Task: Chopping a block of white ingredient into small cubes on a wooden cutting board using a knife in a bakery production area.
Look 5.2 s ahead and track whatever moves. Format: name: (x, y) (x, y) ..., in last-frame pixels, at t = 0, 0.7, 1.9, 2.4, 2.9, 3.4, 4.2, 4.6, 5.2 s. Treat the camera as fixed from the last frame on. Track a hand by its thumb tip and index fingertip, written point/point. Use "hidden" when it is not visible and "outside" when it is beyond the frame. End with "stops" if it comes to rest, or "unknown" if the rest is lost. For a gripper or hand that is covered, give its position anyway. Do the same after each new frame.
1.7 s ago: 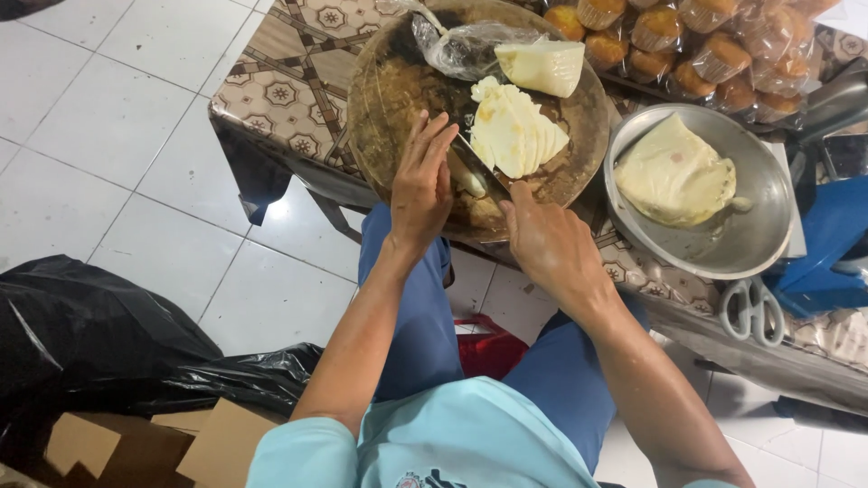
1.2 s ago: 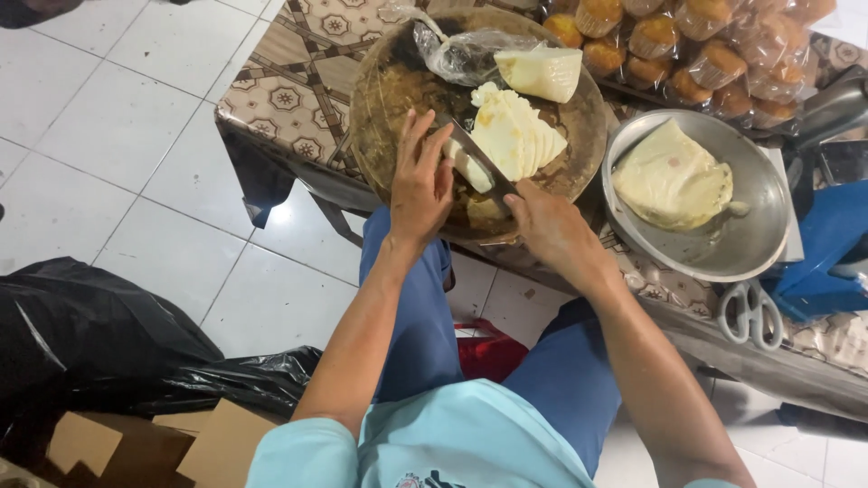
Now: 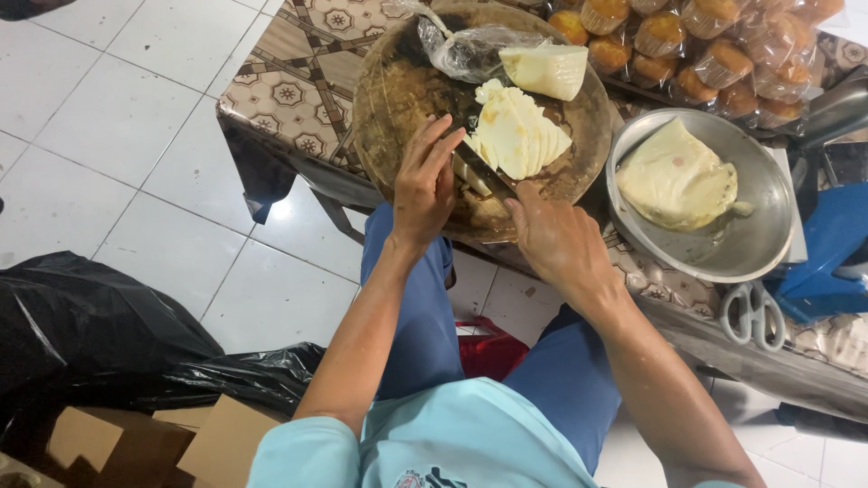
kitchen knife: (488, 174) (495, 177) (514, 170) (505, 196) (516, 184) (493, 181) (525, 164) (544, 158) (541, 162)
small piece of white ingredient: (471, 174) (470, 172) (468, 182) (453, 171) (462, 177) stops
left hand: (441, 153)/(463, 126) (461, 160)/(458, 131) (453, 178)/(451, 171) (440, 174)/(431, 159) (460, 158)/(447, 136) (447, 170)/(454, 158) (464, 158)/(455, 157) (463, 71)/(454, 71) (456, 32)/(467, 39)
right hand: (509, 204)/(523, 216) (517, 203)/(526, 222) (536, 203)/(549, 223) (533, 224)/(543, 243) (542, 220)/(551, 238) (519, 208)/(530, 227) (547, 199)/(554, 215) (570, 204)/(577, 220) (567, 207)/(574, 220)

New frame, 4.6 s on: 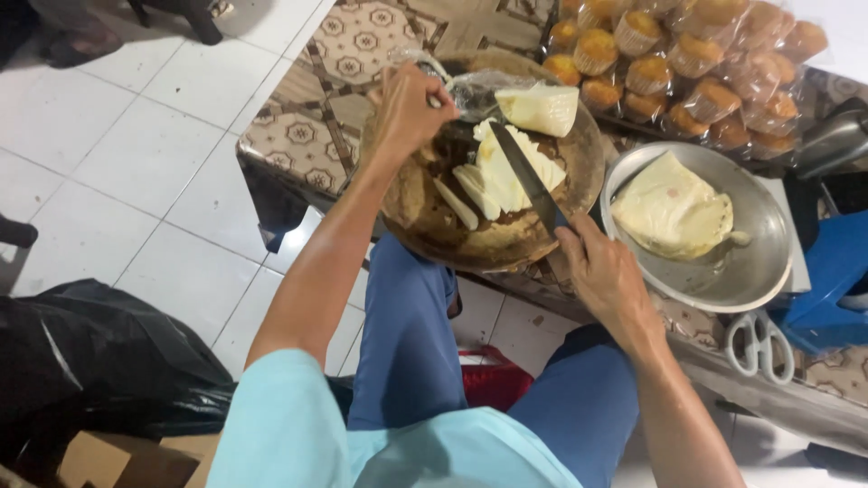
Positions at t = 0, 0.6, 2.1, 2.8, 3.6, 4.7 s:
kitchen knife: (536, 191) (535, 194) (501, 206) (489, 221) (479, 219) (492, 197)
crumpled clear plastic bag: (472, 92) (479, 95) (469, 63) stops
left hand: (461, 112)/(452, 112) (457, 76)/(467, 82) (425, 99)/(429, 98) (448, 193)/(448, 197) (438, 206)/(438, 199) (465, 174)/(456, 150)
right hand: (562, 234)/(570, 249) (560, 237)/(569, 249) (534, 247)/(542, 260) (516, 244)/(525, 268) (501, 247)/(514, 244) (525, 238)/(519, 232)

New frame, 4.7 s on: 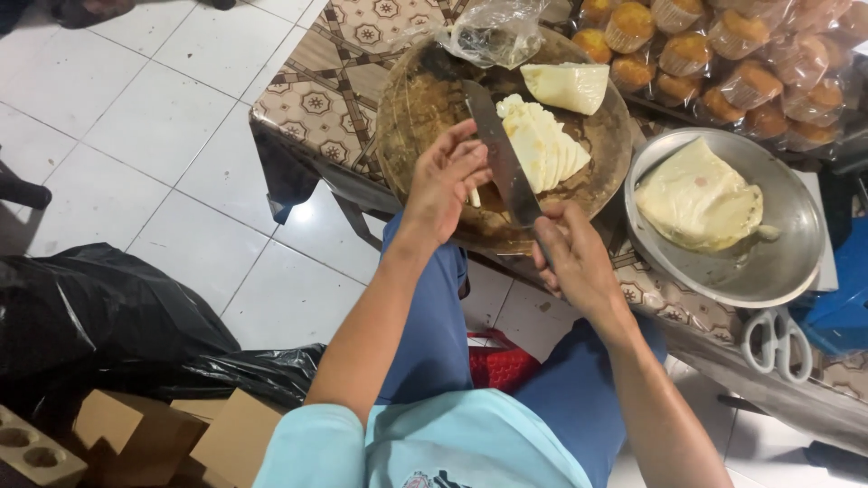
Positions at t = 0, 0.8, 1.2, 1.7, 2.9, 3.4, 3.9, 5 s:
kitchen knife: (510, 176) (522, 179) (520, 194) (518, 190) (508, 169) (496, 172) (498, 169) (493, 186)
small piece of white ingredient: (473, 192) (449, 153) hidden hidden (454, 165) (459, 150) hidden hidden
thin slice of white ingredient: (482, 170) (482, 170) (490, 169) (506, 162) stops
left hand: (482, 151)/(473, 125) (479, 177)/(464, 158) (459, 184)/(456, 143) (452, 178)/(463, 142) (452, 181)/(457, 154) (457, 160)/(453, 161) (448, 157)/(452, 159) (443, 162)/(447, 167)
right hand: (542, 221)/(535, 214) (558, 224)/(549, 218) (553, 238)/(547, 227) (540, 220)/(544, 219) (538, 214)/(522, 175) (533, 223)/(508, 184) (537, 222)/(511, 183) (532, 231)/(498, 192)

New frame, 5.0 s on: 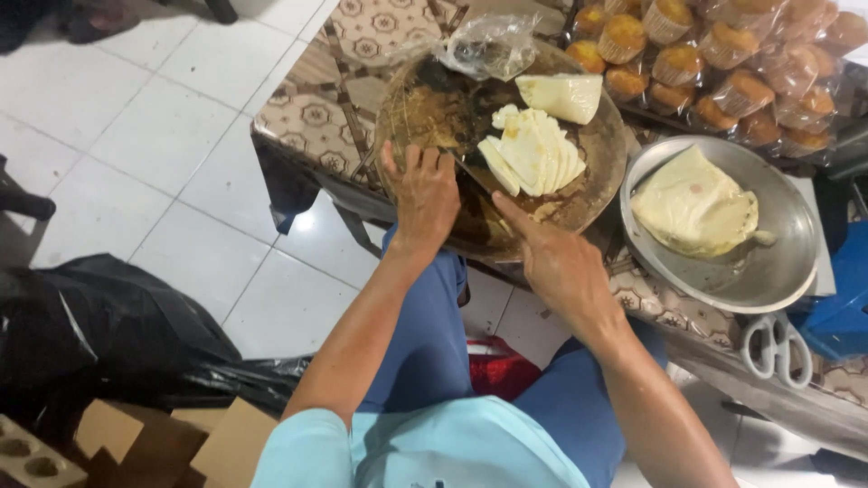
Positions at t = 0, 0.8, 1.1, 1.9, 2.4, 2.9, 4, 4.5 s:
small piece of white ingredient: hidden hidden hidden hidden hidden hidden (430, 164) (429, 184)
left hand: (440, 170)/(444, 176) (434, 173)/(436, 173) (438, 171)/(438, 179) (432, 173)/(432, 176) (432, 179)/(432, 181) (434, 176)/(430, 182) (425, 183)/(425, 185) (427, 200)/(419, 195)

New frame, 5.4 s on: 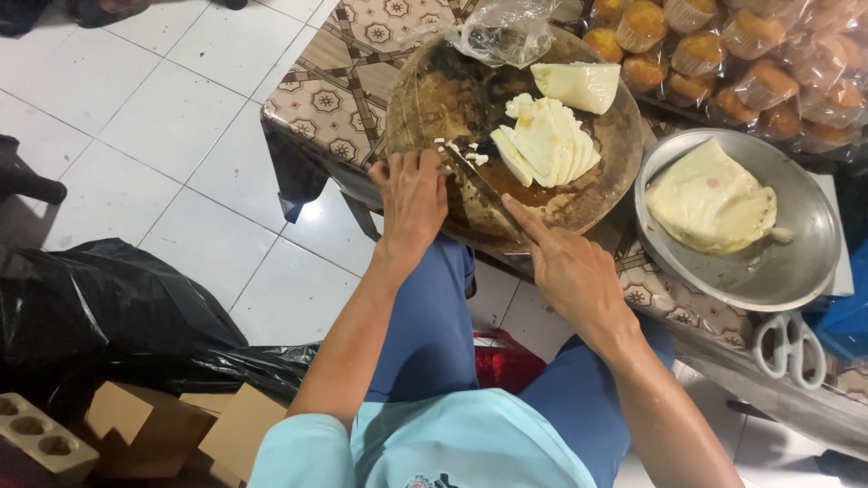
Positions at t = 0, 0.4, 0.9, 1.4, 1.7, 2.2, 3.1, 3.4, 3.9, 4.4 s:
small piece of white ingredient: (443, 169) (441, 152) (445, 150) (448, 148) (450, 147) (447, 147) hidden hidden hidden hidden

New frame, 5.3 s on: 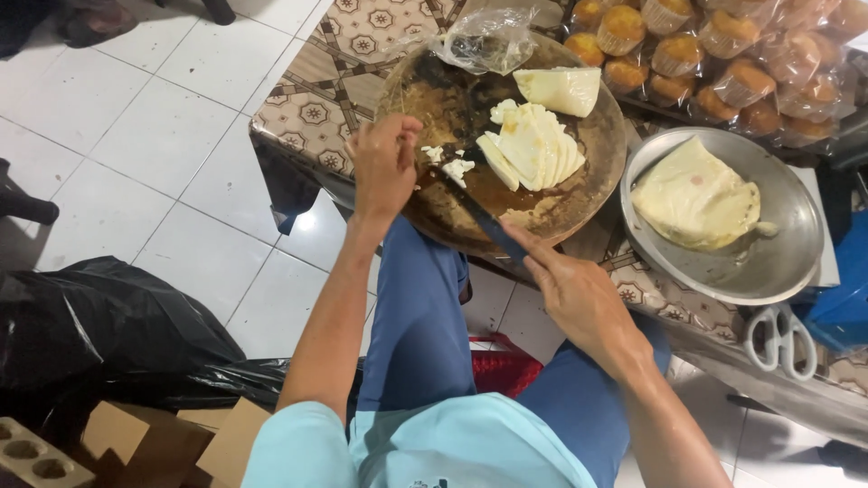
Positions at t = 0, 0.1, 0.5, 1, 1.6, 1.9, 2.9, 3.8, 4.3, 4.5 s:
kitchen knife: (486, 221) (477, 228) (500, 188) (525, 209) (575, 206) (574, 208) (589, 211) (591, 209) (465, 217) (489, 187)
thin slice of white ingredient: (498, 161) (498, 161) (498, 161) (498, 161) (498, 161) (505, 170) (509, 166) (498, 145) (450, 93) (446, 105)
left hand: (411, 147)/(421, 135) (409, 139)/(418, 130) (408, 144)/(412, 139) (504, 229)/(512, 181) (469, 167)/(475, 146) (487, 170)/(498, 178) (492, 166)/(485, 157) (504, 151)/(498, 146) (447, 99)/(445, 89) (448, 112)/(445, 104)
right hand: (532, 265)/(506, 224) (520, 265)/(495, 225) (523, 231)/(505, 193) (535, 242)/(566, 204) (603, 258)/(630, 232) (609, 260)/(632, 239) (614, 263)/(637, 238) (625, 266)/(630, 238) (502, 239)/(500, 240) (511, 205)/(510, 211)

